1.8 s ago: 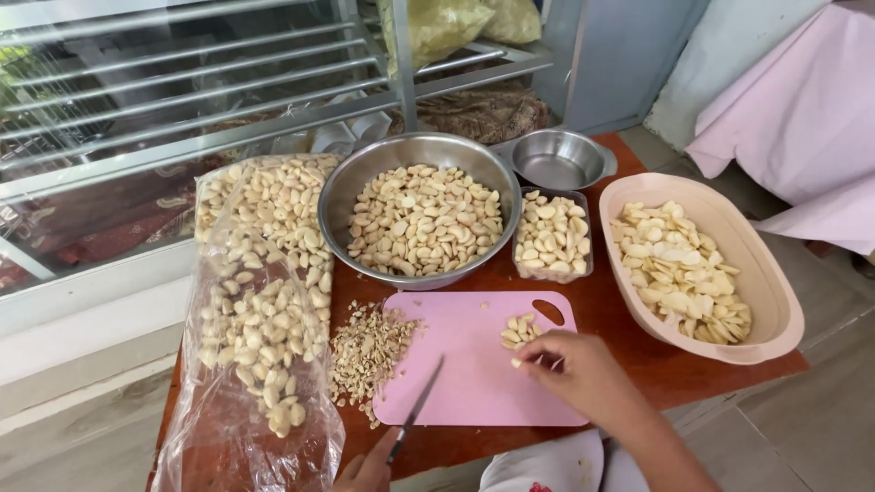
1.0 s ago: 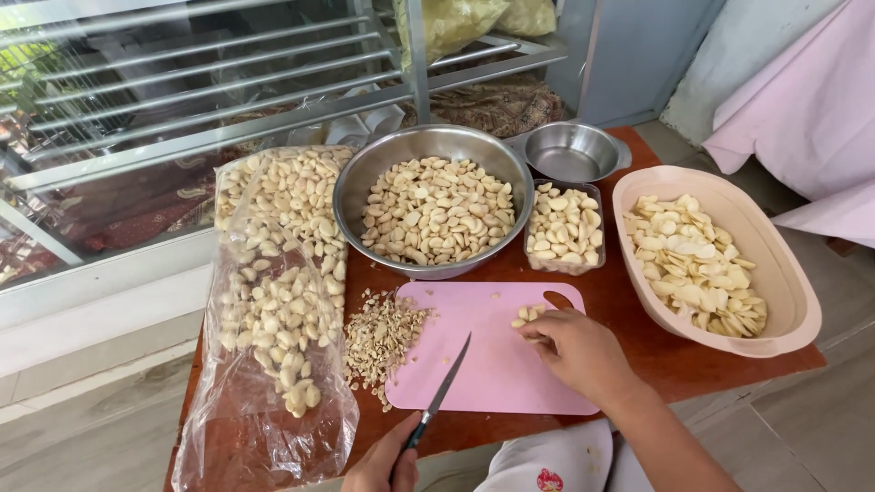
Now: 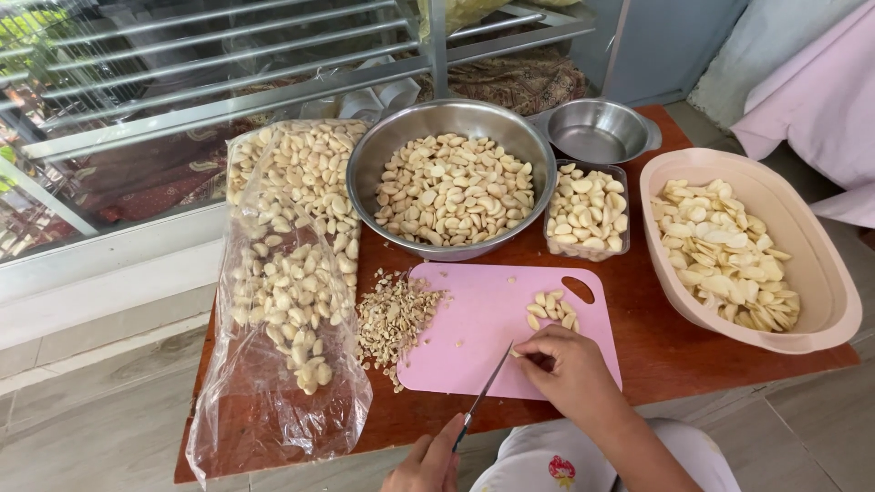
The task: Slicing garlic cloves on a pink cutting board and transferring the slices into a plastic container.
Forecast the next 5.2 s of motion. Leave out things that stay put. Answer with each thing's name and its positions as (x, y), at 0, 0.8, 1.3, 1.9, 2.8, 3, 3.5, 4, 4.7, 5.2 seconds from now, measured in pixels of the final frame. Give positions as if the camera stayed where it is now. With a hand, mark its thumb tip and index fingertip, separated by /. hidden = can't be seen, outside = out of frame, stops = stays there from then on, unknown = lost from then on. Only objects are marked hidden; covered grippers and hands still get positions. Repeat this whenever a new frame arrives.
small paring knife: (480, 398) (486, 392) (449, 378) (462, 379) (470, 377) (475, 377) (477, 376) (474, 376) (473, 375) (491, 380)
peeled garlic clove: (517, 353) (518, 351) (558, 307) hidden hidden hidden hidden hidden hidden hidden
small handful of garlic cloves: hidden hidden hidden hidden hidden hidden (556, 329) (606, 307) (581, 324) (563, 350)
left hand: (450, 455)/(459, 415) (446, 462)/(465, 407) (422, 431)/(428, 391) (430, 434)/(440, 395) (437, 432)/(449, 393) (440, 432)/(452, 392) (443, 427)/(453, 392) (441, 432)/(452, 391) (442, 429)/(451, 391) (453, 437)/(464, 397)
right hand: (521, 362)/(513, 350) (517, 361)/(513, 350) (562, 309)/(547, 300) (565, 344)/(546, 329) (586, 306)/(581, 298) (567, 317)/(558, 306) (561, 332)/(558, 324) (595, 291)/(592, 287) (588, 329)/(577, 311) (558, 356)/(549, 348)

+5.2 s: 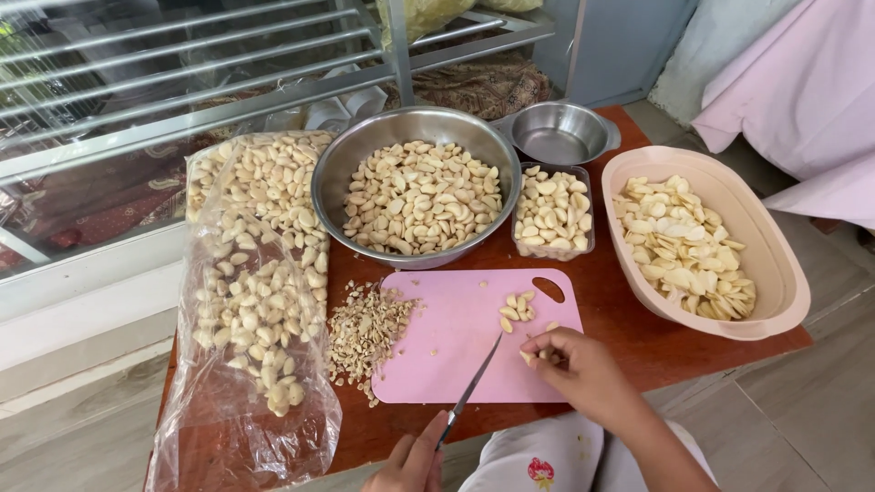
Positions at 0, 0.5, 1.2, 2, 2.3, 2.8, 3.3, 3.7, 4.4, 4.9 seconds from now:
small paring knife: (468, 391) (492, 394) (495, 395) (497, 401) (490, 392) (477, 390) (496, 385) (465, 390) (471, 377) (435, 376)
small handful of garlic cloves: (537, 355) (545, 359) (549, 361) (549, 360) (576, 356) (576, 337) (554, 341) (553, 347) (489, 238) hidden
left hand: (433, 452)/(442, 410) (454, 447)/(464, 411) (459, 443)/(468, 411) (465, 458)/(481, 410) (457, 445)/(466, 404) (444, 446)/(453, 402) (471, 437)/(474, 397) (438, 444)/(441, 405) (433, 439)/(445, 391) (409, 428)/(413, 395)
right hand: (533, 362)/(523, 354) (534, 364)/(527, 352) (532, 360)/(529, 354) (531, 360)/(528, 353) (559, 357)/(557, 350) (553, 345)/(550, 328) (544, 352)/(534, 320) (546, 355)/(533, 327) (477, 251)/(470, 238) (509, 325)/(503, 334)

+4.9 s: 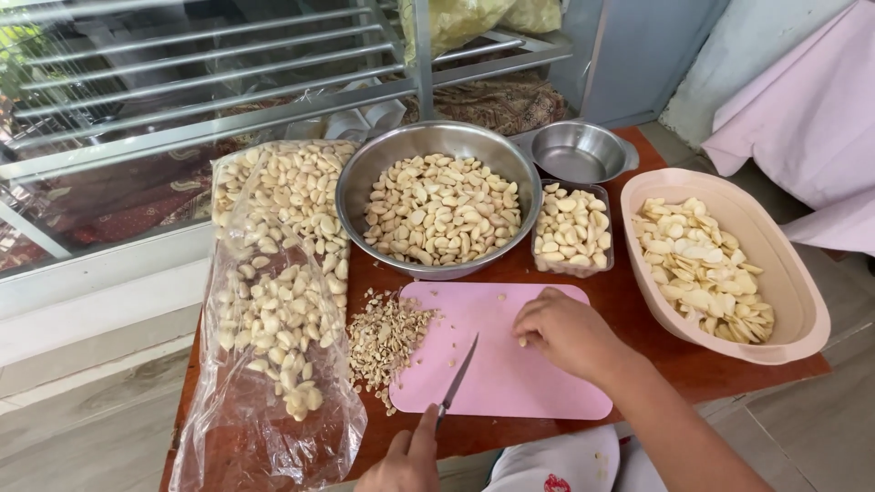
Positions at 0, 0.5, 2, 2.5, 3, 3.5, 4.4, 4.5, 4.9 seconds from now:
small paring knife: (453, 387) (482, 395) (490, 368) (473, 377) (474, 392) (476, 396) (428, 384) (433, 385) (451, 388)
left hand: (425, 437)/(431, 405) (449, 450)/(456, 411) (457, 434)/(472, 377) (437, 438)/(452, 390) (427, 458)/(450, 406) (435, 466)/(455, 407) (406, 440)/(408, 403) (411, 440)/(413, 404) (425, 442)/(427, 408)
right hand: (528, 339)/(521, 347) (525, 355)/(519, 351) (551, 333)/(543, 323) (530, 352)/(520, 356) (506, 357)/(506, 356) (507, 356)/(510, 357) (526, 286)/(514, 275) (543, 317)/(522, 310) (562, 345)/(541, 333)

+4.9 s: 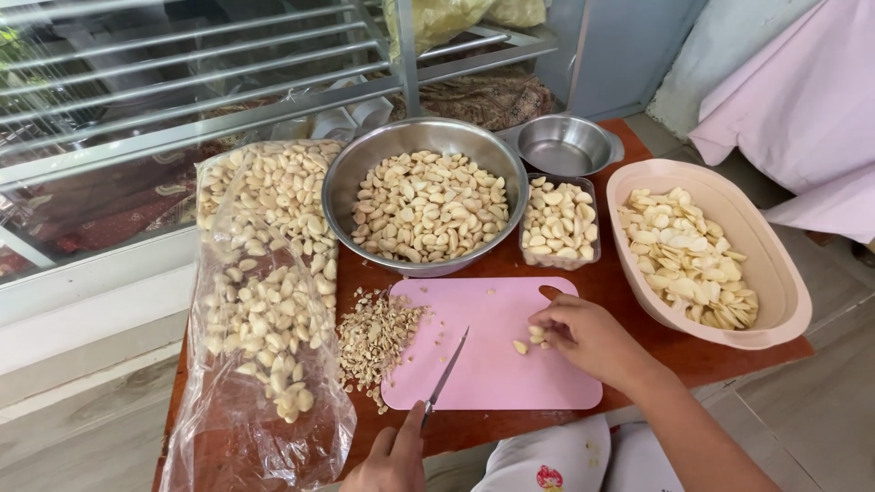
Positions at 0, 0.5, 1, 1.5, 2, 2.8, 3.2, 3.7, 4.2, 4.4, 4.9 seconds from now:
small paring knife: (442, 384) (452, 387) (462, 393) (464, 392) (466, 391) (492, 411) (493, 411) (492, 413) (460, 394) (438, 389) (462, 397)
peeled garlic clove: hidden (547, 335) (529, 377) (525, 372) (539, 371) (530, 371) (530, 370) (530, 371) hidden hidden hidden
left hand: (417, 438)/(417, 404) (423, 440)/(429, 406) (433, 447)/(439, 409) (434, 449)/(439, 409) (435, 449)/(441, 410) (453, 459)/(464, 427) (443, 467)/(463, 428) (452, 476)/(468, 424) (428, 437)/(435, 410) (416, 438)/(418, 403) (424, 447)/(435, 411)
right hand: (549, 337)/(529, 326) (554, 332)/(541, 324) (536, 385)/(522, 366) (533, 379)/(518, 367) (544, 377)/(541, 366) (532, 380)/(526, 374) (532, 378)/(528, 375) (530, 379)/(529, 376) (552, 341)/(541, 338) (535, 348)/(518, 343) (509, 360)/(506, 359)

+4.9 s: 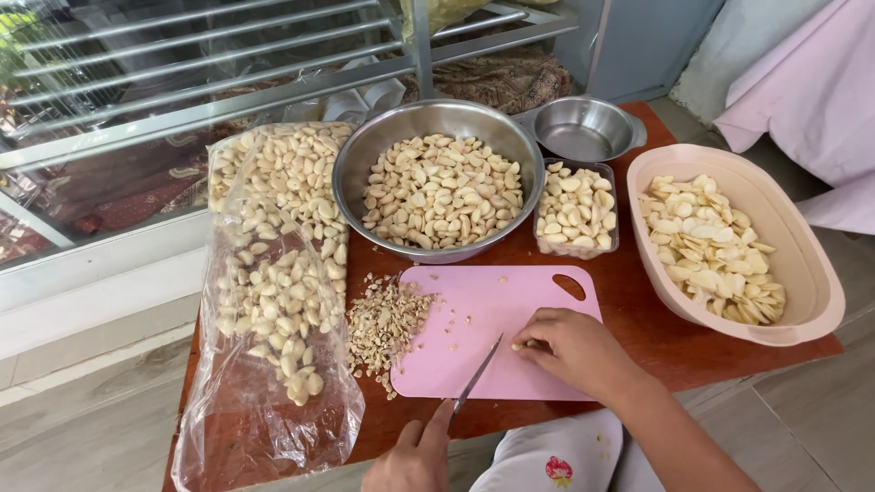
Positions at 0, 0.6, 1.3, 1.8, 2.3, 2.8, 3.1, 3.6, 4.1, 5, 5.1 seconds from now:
small paring knife: (470, 385) (482, 387) (480, 386) (435, 367) (459, 373) (468, 378) (472, 378) (478, 381) (485, 377) (493, 369) (480, 366)
peeled garlic clove: hidden hidden hidden hidden hidden (565, 339) (566, 340) (569, 334) (525, 326) (531, 325) (546, 315)
peeled garlic clove: hidden hidden hidden (551, 328) (546, 343) (535, 353) stops
left hand: (432, 434)/(443, 399) (441, 444)/(456, 401) (439, 442)/(455, 395) (411, 422)/(412, 388) (428, 426)/(436, 391) (436, 433)/(442, 396) (439, 433)/(447, 396) (444, 434)/(454, 398) (455, 427)/(460, 393) (463, 431)/(478, 378) (440, 428)/(463, 377)
right hand: (519, 350)/(516, 349) (517, 352)/(522, 353) (520, 349)/(521, 350) (505, 238)/(495, 209) (557, 349)/(544, 348) (566, 345)/(555, 323) (570, 347)/(560, 323) (576, 335)/(568, 322) (527, 331)/(521, 328) (528, 326)/(528, 328) (548, 320)/(547, 314)

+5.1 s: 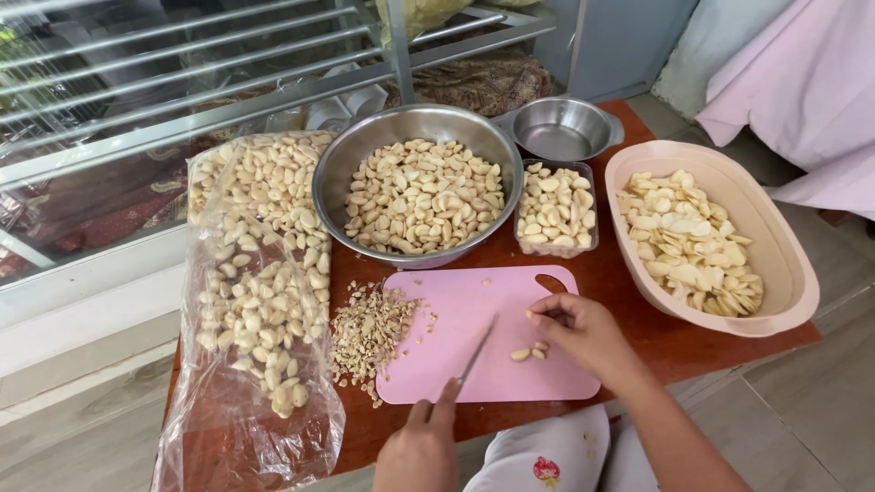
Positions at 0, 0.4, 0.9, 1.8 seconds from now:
small paring knife: (468, 369) (456, 370) (455, 382) (484, 334)
peeled garlic clove: (520, 354) (520, 354) (507, 358) (469, 233)
left hand: (429, 433)/(450, 381) (429, 428)/(431, 393) (428, 441)/(431, 401) (457, 389)/(467, 342)
right hand: (533, 321)/(531, 315) (538, 361)/(528, 350) (525, 361)/(500, 354) (474, 241)/(471, 238)

